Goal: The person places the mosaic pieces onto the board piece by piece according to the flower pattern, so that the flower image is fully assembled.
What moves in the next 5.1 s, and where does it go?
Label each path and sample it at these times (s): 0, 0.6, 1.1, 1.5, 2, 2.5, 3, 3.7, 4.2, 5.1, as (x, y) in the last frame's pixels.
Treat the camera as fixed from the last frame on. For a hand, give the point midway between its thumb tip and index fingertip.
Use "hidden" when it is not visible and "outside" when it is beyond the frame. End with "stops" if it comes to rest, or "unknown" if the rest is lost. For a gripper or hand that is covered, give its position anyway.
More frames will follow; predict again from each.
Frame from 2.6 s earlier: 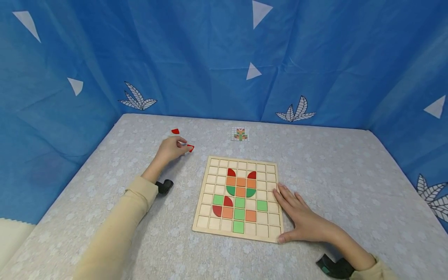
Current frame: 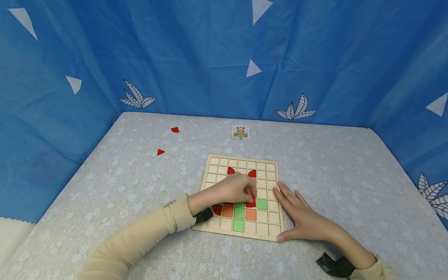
red triangle mosaic piece: (160, 152) (160, 152) (161, 151) (161, 151) (160, 151) (163, 152) (203, 153) (241, 169) stops
left hand: (253, 201) (253, 202) (187, 146) (158, 150) (156, 152) (159, 150) (200, 152) (241, 169) (242, 172) (239, 166)

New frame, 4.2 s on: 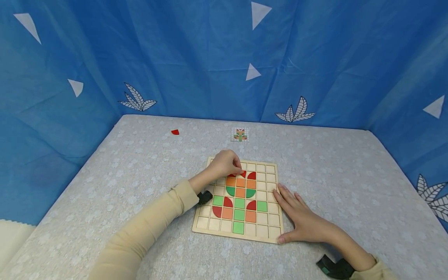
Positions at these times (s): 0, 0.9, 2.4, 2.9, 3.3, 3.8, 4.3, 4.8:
red quarter-circle mosaic piece: (176, 132) (176, 132) (175, 132) (197, 137) (226, 163) (243, 198) (254, 205) (263, 212)
left hand: (242, 173) (238, 168) (174, 135) (198, 136) (228, 165) (246, 196) (253, 207) (261, 212)

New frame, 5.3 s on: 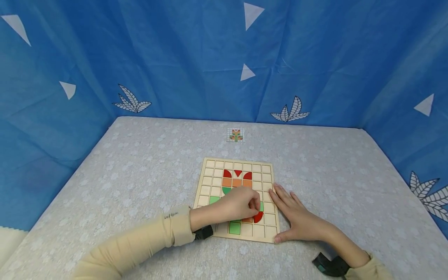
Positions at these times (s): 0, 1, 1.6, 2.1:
left hand: (257, 215) (257, 214) (165, 155) unknown

